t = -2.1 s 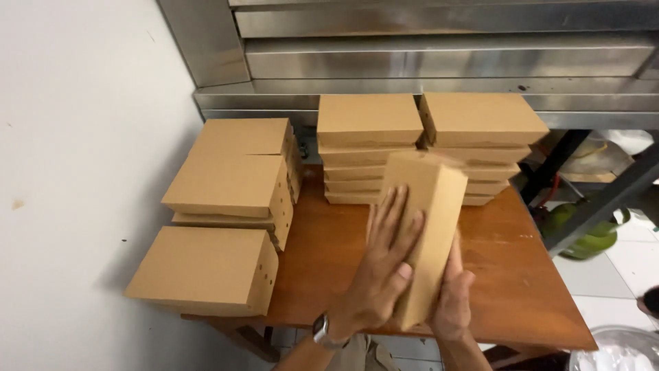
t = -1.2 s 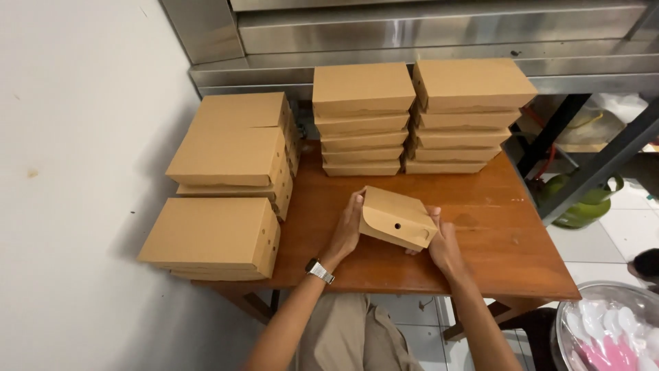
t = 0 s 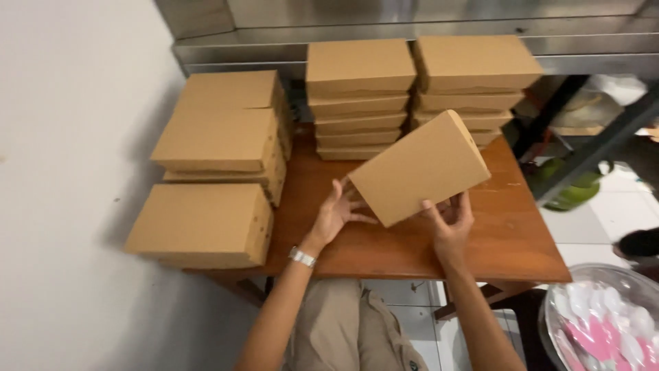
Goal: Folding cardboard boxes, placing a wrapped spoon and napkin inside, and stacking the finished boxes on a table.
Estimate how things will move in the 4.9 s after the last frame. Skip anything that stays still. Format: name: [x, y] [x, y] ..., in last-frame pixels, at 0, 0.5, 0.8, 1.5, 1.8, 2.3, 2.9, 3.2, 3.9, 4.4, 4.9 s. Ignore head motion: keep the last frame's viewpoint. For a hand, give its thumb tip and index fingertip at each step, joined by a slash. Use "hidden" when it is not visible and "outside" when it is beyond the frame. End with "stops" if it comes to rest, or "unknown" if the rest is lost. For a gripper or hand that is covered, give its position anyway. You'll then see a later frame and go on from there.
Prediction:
brown cardboard box: [420, 169] [376, 212] [384, 211] [399, 180] [406, 167] [389, 184] [358, 187] [383, 176] [407, 159] [361, 25] [359, 44]
left hand: [342, 183]/[360, 174] [358, 183]/[362, 184] [361, 187]/[369, 191] [327, 171]/[346, 171] [344, 179]/[347, 167] [334, 179]/[337, 169] [293, 174]/[316, 154] [342, 182]/[330, 152] [333, 180]/[342, 175] [370, 208]/[367, 206] [370, 207]/[367, 206]
right hand: [426, 205]/[458, 177] [380, 256]/[395, 214] [383, 255]/[395, 215] [437, 201]/[455, 176] [440, 195]/[446, 177] [439, 202]/[440, 185] [392, 224]/[395, 218] [423, 209]/[430, 178] [430, 197]/[438, 175] [381, 59]/[384, 27] [375, 70]/[377, 37]

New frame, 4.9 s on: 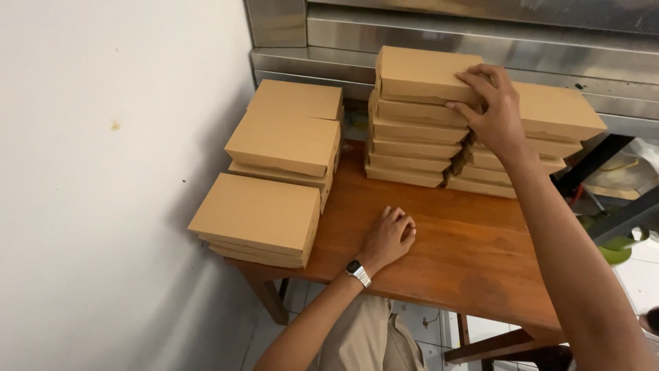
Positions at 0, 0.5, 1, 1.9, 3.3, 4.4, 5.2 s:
brown cardboard box: [283, 144] [283, 144] [283, 144] [419, 198] [453, 219] [473, 232] [435, 225]
left hand: [414, 231]/[410, 229] [412, 229]/[408, 229] [407, 233]/[406, 233] [417, 228]/[381, 184] [445, 209]/[435, 167] [402, 185]/[426, 191] [425, 182]/[401, 180]
right hand: [450, 102]/[459, 72] [441, 98]/[456, 75] [314, 188]/[319, 134] [440, 248]/[457, 220] [471, 221]/[467, 186] [527, 276]/[539, 226] [556, 289]/[544, 280]

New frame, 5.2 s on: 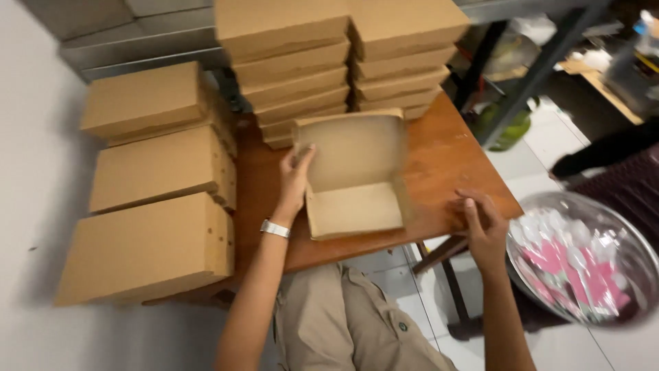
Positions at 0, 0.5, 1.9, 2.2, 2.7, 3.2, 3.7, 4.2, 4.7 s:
wrapped spoon with pink napkin: hidden hidden [625, 271] [651, 276] [625, 281] outside [545, 191] [354, 180] [347, 204]
left hand: [323, 139]/[305, 142] [312, 146]/[307, 144] [314, 149]/[312, 150] [311, 150]/[309, 151] [311, 150]/[309, 152] [313, 148]/[314, 156] [310, 150]/[304, 143] [299, 143]/[296, 135] [299, 144]/[296, 137]
right hand: [472, 198]/[461, 193] [557, 268]/[571, 260] [652, 266]/[657, 264] outside [626, 267]/[651, 276] outside [549, 177]/[558, 158] [343, 194]/[339, 166] [332, 208]/[329, 188]

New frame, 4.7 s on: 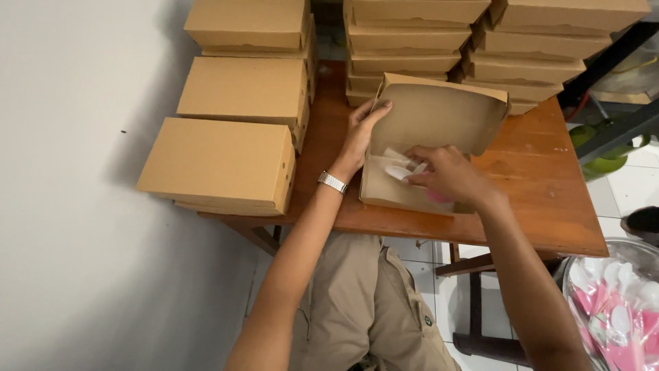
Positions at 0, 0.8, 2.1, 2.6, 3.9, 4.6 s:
brown cardboard box: [430, 144] [425, 146] [429, 182] [436, 206] [419, 157] [398, 159]
left hand: [390, 104]/[387, 97] [388, 105]/[386, 96] [361, 175]/[378, 157] [460, 216]/[456, 165] [432, 108]/[431, 85] [396, 116]/[419, 120]
right hand: [406, 180]/[407, 159] [501, 137]/[501, 145] [485, 199]/[477, 159] [465, 203]/[478, 161] [454, 112]/[451, 99] [401, 231]/[392, 166]

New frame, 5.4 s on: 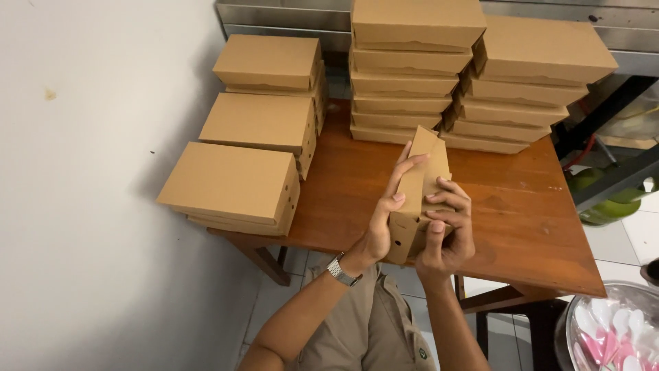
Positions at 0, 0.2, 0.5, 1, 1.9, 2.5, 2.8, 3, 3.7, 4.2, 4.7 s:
brown cardboard box: [419, 193] [421, 193] [422, 194] [425, 192] [406, 190] [420, 185] [431, 185] [435, 185] [424, 171] [426, 176] [430, 170]
left hand: [407, 200]/[429, 152] [406, 199]/[431, 156] [412, 205]/[430, 160] [414, 206]/[423, 152] [382, 151]/[395, 167] [386, 185]/[383, 161] [416, 201]/[420, 197] [423, 202]/[430, 201] [426, 201]/[413, 173] [428, 209]/[416, 177] [404, 193]/[383, 159]
right hand: [436, 219]/[426, 211] [440, 217]/[428, 214] [435, 216]/[425, 218] [470, 226]/[469, 170] [460, 196]/[439, 182] [467, 199]/[454, 180] [473, 197]/[448, 180] [476, 198]/[451, 179] [457, 200]/[453, 176] [461, 203]/[454, 177] [473, 221]/[496, 199]

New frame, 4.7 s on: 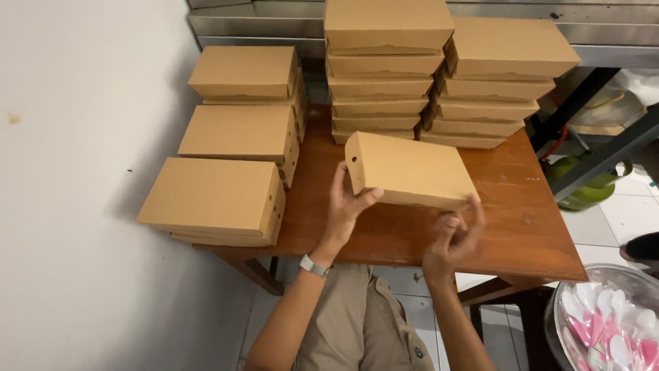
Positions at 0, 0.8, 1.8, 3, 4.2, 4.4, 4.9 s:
brown cardboard box: [410, 172] [402, 171] [392, 168] [418, 154] [391, 158] [410, 163] [459, 187]
left hand: [385, 196]/[364, 163] [331, 157]/[359, 159] [331, 151]/[353, 155] [348, 142]/[366, 137] [370, 175]/[350, 139] [354, 191]/[350, 140] [387, 176]/[399, 152]
right hand: [455, 219]/[475, 196] [428, 224]/[456, 183] [419, 215]/[439, 169] [473, 183]/[476, 162] [440, 184]/[417, 191] [462, 199]/[461, 172] [511, 213]/[516, 195]

